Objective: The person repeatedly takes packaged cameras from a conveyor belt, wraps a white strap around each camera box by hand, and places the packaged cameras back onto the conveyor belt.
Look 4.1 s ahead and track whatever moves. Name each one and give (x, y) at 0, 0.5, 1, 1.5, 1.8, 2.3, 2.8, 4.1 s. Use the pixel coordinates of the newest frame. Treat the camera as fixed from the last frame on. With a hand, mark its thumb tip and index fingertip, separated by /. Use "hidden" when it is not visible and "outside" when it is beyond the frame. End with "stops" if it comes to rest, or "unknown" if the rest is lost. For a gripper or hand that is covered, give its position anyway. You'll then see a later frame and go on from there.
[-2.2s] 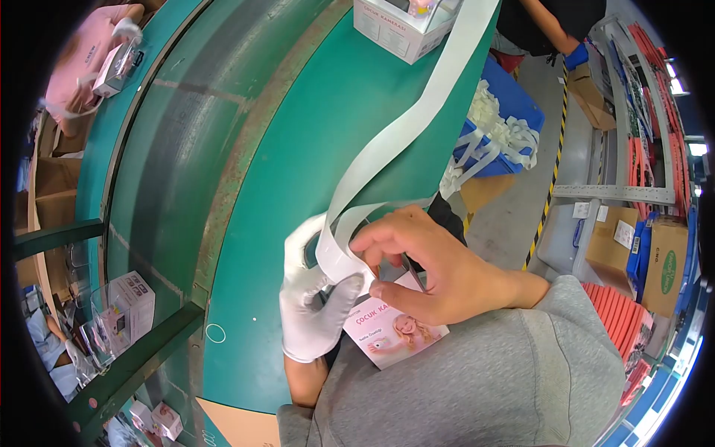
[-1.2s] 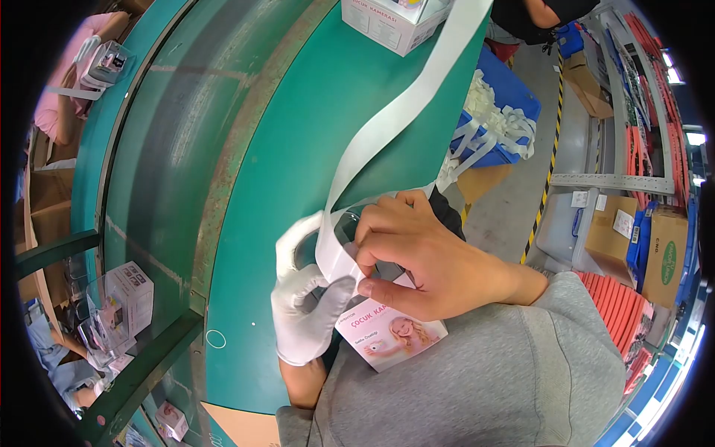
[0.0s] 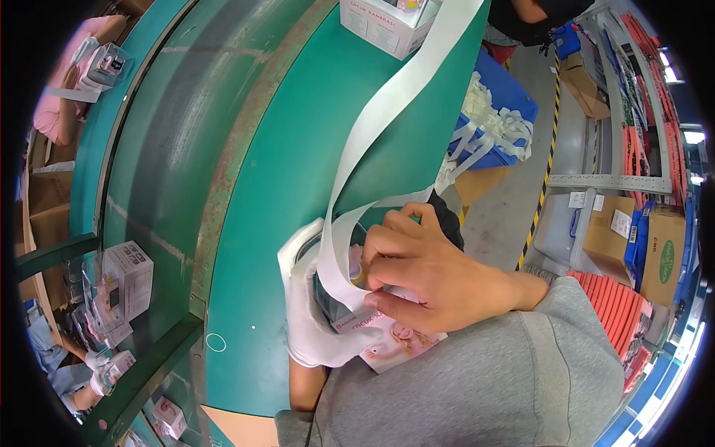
long white strip: (363, 134) (394, 113) (415, 125) (493, 48) (508, 30) (540, 38) (536, 44) (526, 99)
pink camera box with clear lid: (374, 307) (381, 297) (375, 287) (359, 82) (384, 80) (390, 37) (376, 37) (376, 37)
pink camera box with clear lid: (118, 282) (118, 282) (118, 282) (118, 282) (118, 282) (118, 282) (118, 282) (354, 322)
left hand: (380, 315)/(339, 247) (373, 296)/(341, 237) (328, 279)/(305, 240) (393, 167)/(344, 107) (362, 161)/(293, 114) (415, 84)/(348, 50) (242, 133)/(188, 131) (294, 314)/(280, 292)
right hand: (376, 293)/(385, 293) (388, 227)/(387, 224) (419, 231)/(396, 216) (442, 96)/(428, 73) (472, 90)/(458, 74) (480, 86)/(466, 80) (470, 103)/(460, 103) (437, 196)/(406, 173)

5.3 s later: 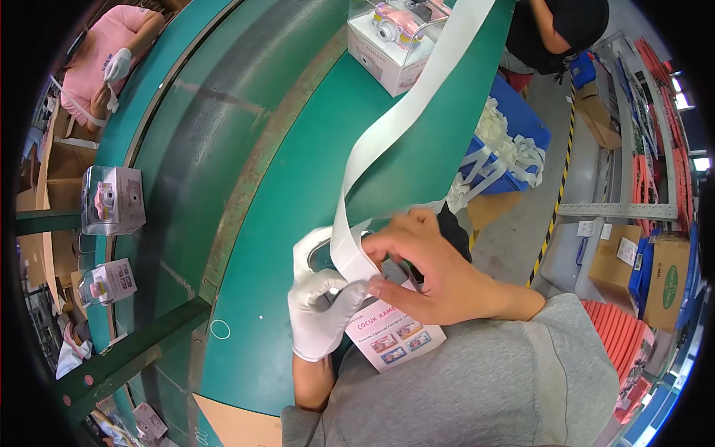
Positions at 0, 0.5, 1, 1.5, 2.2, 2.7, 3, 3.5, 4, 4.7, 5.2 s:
long white strip: (374, 140) (370, 180) (368, 192) (360, 197) (424, 184) (476, 175) (539, 129) (544, 44) (551, 14) (554, 37) (566, 32)
pink camera box with clear lid: (391, 42) (391, 42) (391, 42) (391, 42) (391, 42) (391, 42) (391, 42) (391, 42) outside outside outside
pink camera box with clear lid: (382, 313) (373, 331) (374, 344) (381, 349) (394, 359) (413, 365) (406, 191) (382, 84) (424, 20) (432, 32) (432, 32)
pink camera box with clear lid: (108, 282) (108, 282) (108, 282) (108, 282) (108, 282) (108, 282) (108, 282) (108, 282) (108, 282) (115, 216) (119, 205)
pink camera box with clear lid: (438, 17) (438, 17) (438, 17) (438, 17) (438, 17) (438, 17) (438, 17) (438, 17) outside outside outside
left hand: (373, 288)/(355, 288) (367, 301)/(352, 290) (365, 316)/(355, 294) (382, 339)/(345, 285) (366, 332)/(343, 290) (378, 356)/(323, 310) (399, 256)/(339, 220) (410, 147)/(365, 115) (450, 66)/(404, 43) (134, 235)/(117, 233) (128, 224)/(123, 219)
right hand: (376, 278)/(379, 273) (372, 304)/(385, 304) (373, 314)/(386, 313) (382, 329)/(392, 330) (409, 298)/(397, 287) (448, 311)/(425, 290) (472, 209)/(450, 171) (533, 86)/(528, 69) (501, 35)/(496, 23) (500, 82)/(498, 88) (502, 86)/(500, 91)

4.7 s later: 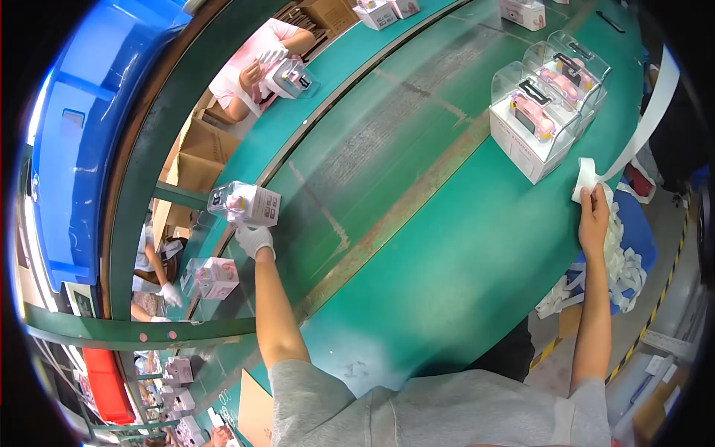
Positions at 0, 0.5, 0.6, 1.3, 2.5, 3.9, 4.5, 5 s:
long white strip: (639, 136) (649, 129) (651, 148) (448, 272) (486, 285) (544, 271) (616, 271) (608, 124)
pink camera box with clear lid: (246, 205) (251, 202) (270, 208) (399, 415) (435, 399) (449, 385) (464, 294) (506, 174)
left hand: (256, 225)/(243, 217) (255, 216)/(252, 211) (264, 226)/(259, 222) (396, 392)/(394, 373) (435, 387)/(444, 361) (438, 367)/(438, 310) (461, 347)/(427, 277) (511, 236)/(476, 198)
right hand: (585, 190)/(583, 195) (585, 195)/(584, 200) (579, 211)/(577, 212) (415, 354)/(403, 343) (442, 386)/(446, 387) (491, 343)/(492, 341) (537, 311)/(529, 303) (571, 183)/(562, 172)

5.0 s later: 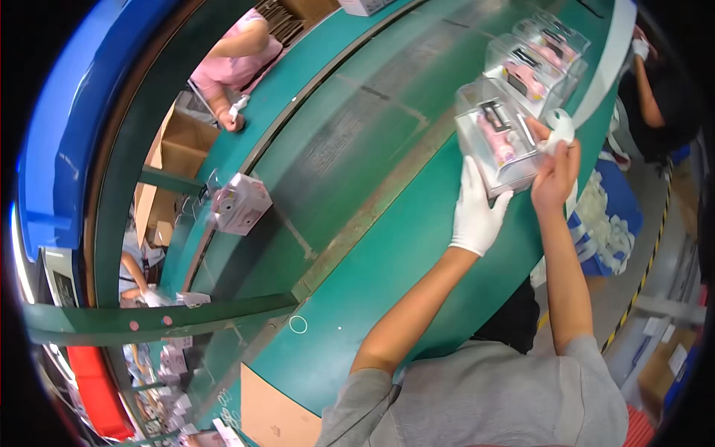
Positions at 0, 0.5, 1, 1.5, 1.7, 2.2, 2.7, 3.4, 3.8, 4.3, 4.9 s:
long white strip: (594, 95) (626, 154) (604, 129) (615, 152) (561, 185) (468, 223) (482, 248) (486, 243) (474, 239) (481, 242) (487, 216)
pink camera box with clear lid: (237, 203) (241, 197) (246, 186) (298, 200) (376, 268) (430, 355) (434, 358) (446, 357) (446, 355) (443, 354) (452, 348)
left hand: (504, 198)/(468, 163) (260, 212)/(239, 211) (253, 206)/(246, 204) (279, 227)/(276, 223) (351, 285)/(347, 273) (400, 332)/(393, 305) (442, 338)/(441, 317) (443, 343)/(434, 332) (442, 342)/(437, 332) (442, 353)/(433, 326) (449, 352)/(436, 321)
right hand: (560, 147)/(551, 137) (540, 222)/(536, 224) (535, 222)/(531, 226) (539, 229)/(529, 224) (501, 258)/(490, 248) (433, 310)/(423, 304) (444, 332)/(444, 331) (450, 338)/(453, 338) (450, 337)/(455, 337) (454, 344)/(460, 346) (465, 315)/(472, 314)

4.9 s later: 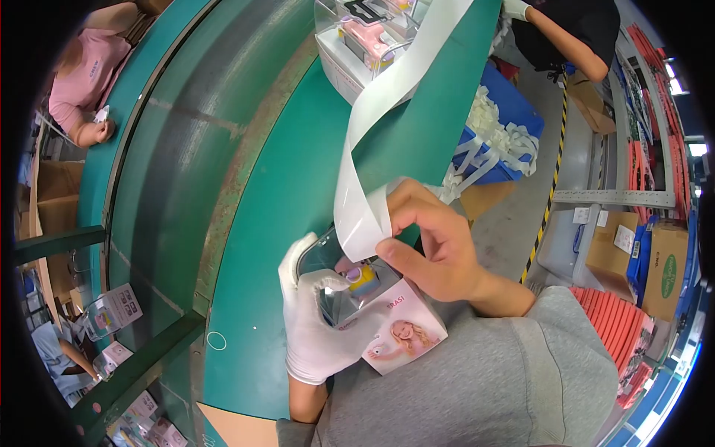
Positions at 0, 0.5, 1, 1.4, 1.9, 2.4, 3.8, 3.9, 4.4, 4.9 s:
long white strip: (360, 123) (395, 123) (467, 101) (417, 75) (415, 72) (433, 72) (473, 68) (471, 63) (474, 63) (475, 56)
pink camera box with clear lid: (375, 304) (370, 300) (346, 236) (331, 198) (331, 192) (325, 204) (329, 97) stops
left hand: (377, 308)/(343, 278) (318, 269)/(296, 237) (360, 285)/(259, 237) (359, 223)/(260, 194) (237, 185)/(243, 162) (333, 262)/(259, 194) (334, 227)/(326, 259) (330, 234)/(328, 262) unknown
right hand: (375, 256)/(384, 252) (408, 238)/(406, 232) (417, 217)/(413, 207) (407, 183)/(402, 171) (403, 165)/(400, 153) (395, 173)/(376, 153) (423, 133)/(418, 134) (422, 133)/(418, 135) (421, 136)/(418, 140) (420, 129)/(416, 132)

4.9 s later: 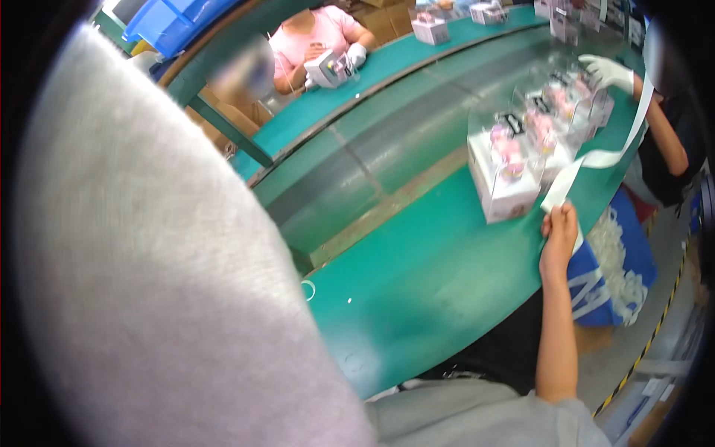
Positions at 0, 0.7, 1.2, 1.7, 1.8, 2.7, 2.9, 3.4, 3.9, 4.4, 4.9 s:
long white strip: (603, 159) (608, 157) (611, 155) (608, 153) (603, 153) (574, 183) (572, 180) (595, 161) (561, 134) (614, 171) (517, 184)
pink camera box with clear lid: (245, 160) (245, 160) (245, 160) (245, 160) (245, 160) (295, 151) (307, 140) (345, 76) (447, 325) (492, 312) (474, 366)
right hand: (556, 210)/(553, 213) (557, 218)/(556, 221) (557, 208)/(555, 212) (556, 208)/(555, 211) (556, 207)/(555, 211) (562, 221)/(557, 219) (561, 216)/(556, 212) (569, 221)/(565, 216) (498, 259)/(487, 249) (539, 275)/(539, 265) (512, 297)/(515, 291)

